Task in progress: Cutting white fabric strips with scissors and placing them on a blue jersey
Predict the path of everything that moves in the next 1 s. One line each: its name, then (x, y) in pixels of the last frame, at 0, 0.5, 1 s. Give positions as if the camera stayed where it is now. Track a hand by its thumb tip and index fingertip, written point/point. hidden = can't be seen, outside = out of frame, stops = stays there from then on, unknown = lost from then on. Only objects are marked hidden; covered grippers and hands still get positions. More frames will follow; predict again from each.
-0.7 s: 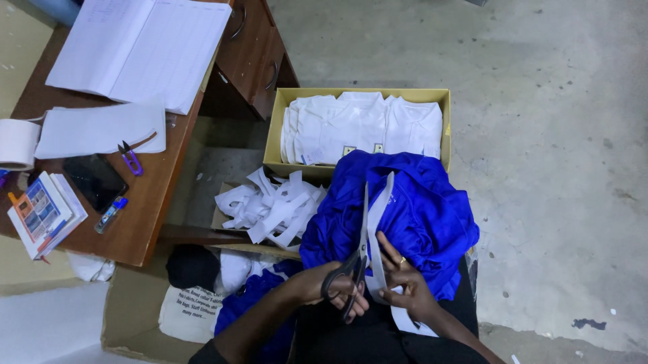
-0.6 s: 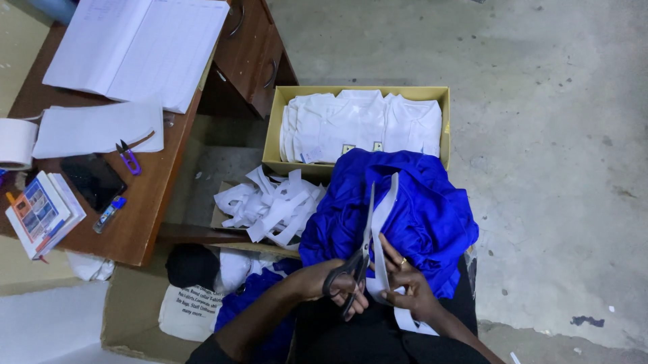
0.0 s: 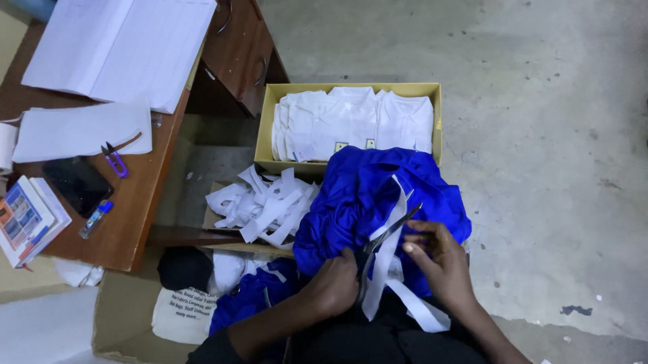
left hand: (350, 277)/(352, 266) (370, 290)/(362, 287) (373, 278)/(365, 276)
right hand: (406, 246)/(410, 227) (400, 232)/(404, 240) (392, 248)/(399, 255)

